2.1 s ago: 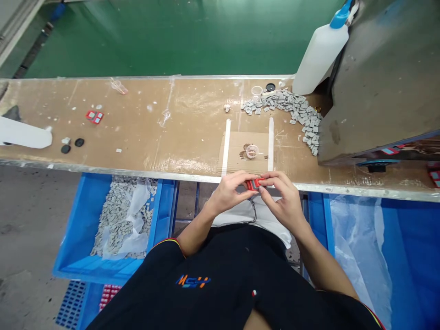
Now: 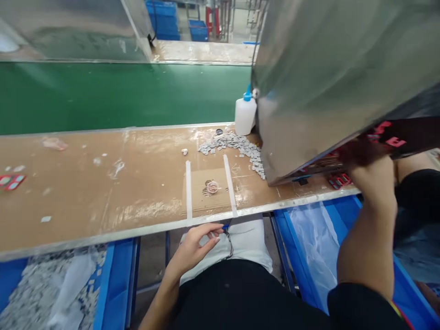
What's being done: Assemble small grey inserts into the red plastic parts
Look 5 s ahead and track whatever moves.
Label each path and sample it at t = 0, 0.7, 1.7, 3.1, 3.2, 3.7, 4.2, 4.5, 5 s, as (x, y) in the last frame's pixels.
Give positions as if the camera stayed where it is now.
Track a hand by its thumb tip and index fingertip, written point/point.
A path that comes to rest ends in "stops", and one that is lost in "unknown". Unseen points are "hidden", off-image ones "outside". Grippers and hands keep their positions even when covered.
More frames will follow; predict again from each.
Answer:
red plastic part: hidden (205, 209) (207, 208) (205, 211) (205, 210) (206, 215) (206, 218) (203, 217) (209, 219)
thin glue applicator stick: (218, 188) (213, 187) (209, 201) (216, 188) stops
small grey insert: hidden hidden hidden hidden hidden (207, 209) (208, 212) (209, 214) (210, 218)
left hand: (218, 237)/(223, 228) (209, 212)/(210, 204) (209, 212)/(211, 203) (207, 216)/(209, 206) (207, 216)/(209, 206) (207, 218)/(210, 205) (208, 219)/(210, 211) (209, 219)/(209, 213) (205, 222)/(207, 221)
right hand: (332, 150)/(332, 149) (215, 185)/(213, 187) (212, 200)/(209, 202) (242, 155)/(240, 155) (242, 154)/(239, 154) (209, 209)/(205, 210) (210, 210)/(211, 217) (207, 219)/(201, 218) (210, 225)/(208, 214)

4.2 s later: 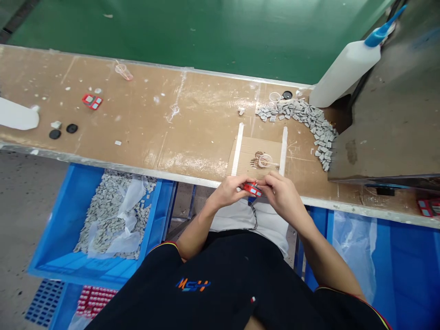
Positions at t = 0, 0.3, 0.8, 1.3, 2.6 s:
red plastic part: (252, 190) (250, 188) (261, 193) (265, 195) (259, 215)
small grey insert: (261, 186) (262, 188) (263, 193) (265, 195) (260, 215)
left hand: (252, 192)/(256, 184) (255, 192)/(255, 186) (257, 195)/(259, 195) (263, 199)/(265, 200) (264, 222)/(268, 214)
right hand: (260, 184)/(258, 191) (258, 193)/(251, 189) (260, 200)/(261, 188) (262, 201)/(262, 193) (265, 219)/(266, 223)

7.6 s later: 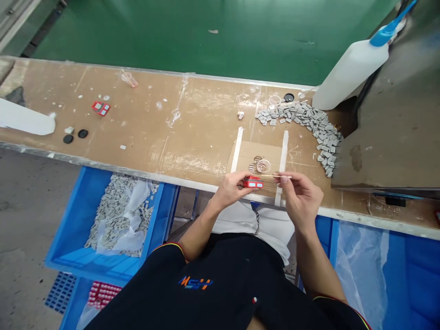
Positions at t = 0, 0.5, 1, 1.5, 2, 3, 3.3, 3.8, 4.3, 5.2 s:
red plastic part: (253, 182) (253, 184) (252, 183) (252, 184) (252, 186) (251, 187) (251, 192) (251, 193) (255, 195) (259, 221)
thin glue applicator stick: (269, 175) (262, 179) (272, 170) stops
left hand: (258, 189)/(257, 178) (258, 188)/(258, 179) (256, 189)/(257, 179) (256, 190)/(257, 180) (254, 190)/(256, 181) (254, 192)/(258, 180) (253, 194)/(258, 182) (253, 195)/(255, 189) (254, 196)/(257, 192) (260, 227)/(250, 226)
right hand: (281, 176)/(277, 175) (267, 180)/(262, 181) (279, 169)/(274, 170) (295, 123)/(290, 123) (295, 134)/(290, 138) (298, 151)/(295, 153) (264, 186)/(262, 188) (259, 189)/(257, 195) (260, 199)/(259, 190) (259, 223)/(254, 219)

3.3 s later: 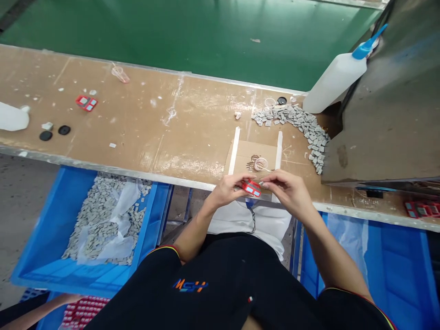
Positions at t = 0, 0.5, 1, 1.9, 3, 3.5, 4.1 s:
red plastic part: (251, 189) (250, 190) (255, 192) (261, 216) (253, 216) (258, 221) (259, 223)
small grey insert: (260, 182) (258, 185) (257, 189) hidden (253, 215) (259, 220) (260, 223)
left hand: (253, 191)/(257, 179) (252, 192)/(254, 187) (254, 192)/(257, 189) (262, 221)/(252, 221) (258, 228)/(258, 207) (265, 232)/(268, 214) (266, 237)/(267, 220)
right hand: (265, 182)/(262, 184) (258, 185)/(257, 191) (260, 195)/(259, 186) (260, 218)/(256, 214) (255, 229)/(256, 221) (266, 227)/(266, 233) (268, 229)/(267, 232)

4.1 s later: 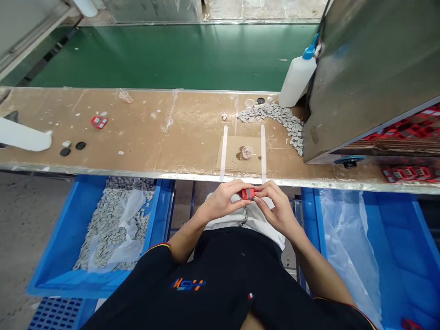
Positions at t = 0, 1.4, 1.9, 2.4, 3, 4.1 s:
red plastic part: hidden hidden hidden (250, 175) (240, 168) (241, 167)
thin glue applicator stick: (253, 155) (253, 155) hidden hidden (250, 152) (248, 163)
left hand: (254, 202)/(254, 191) (240, 190)/(242, 184) unknown

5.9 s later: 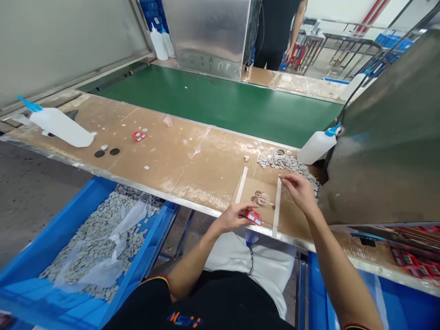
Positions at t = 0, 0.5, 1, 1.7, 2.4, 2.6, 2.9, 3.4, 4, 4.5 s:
red plastic part: (253, 217) (253, 220) (250, 219) (265, 240) (261, 241) (262, 248) (266, 257) (336, 283) hidden hidden
small grey insert: (280, 177) hidden hidden (266, 241) (263, 240) (262, 248) (267, 257) hidden hidden hidden
left hand: (252, 223)/(258, 209) (254, 228)/(258, 217) (254, 224)/(255, 219) (260, 244)/(259, 245) (266, 251)/(271, 237) (265, 254)/(270, 243) (268, 266)/(273, 257) (292, 284)/(300, 260) (278, 254)/(282, 246) (264, 245)/(266, 239)
right hand: (279, 181)/(275, 182) (257, 215)/(256, 219) (257, 224)/(253, 220) (262, 246)/(262, 236) (270, 247)/(269, 248) (268, 251)/(270, 257) (274, 265)/(274, 269) (348, 289)/(341, 293) (430, 247)/(430, 248) unknown

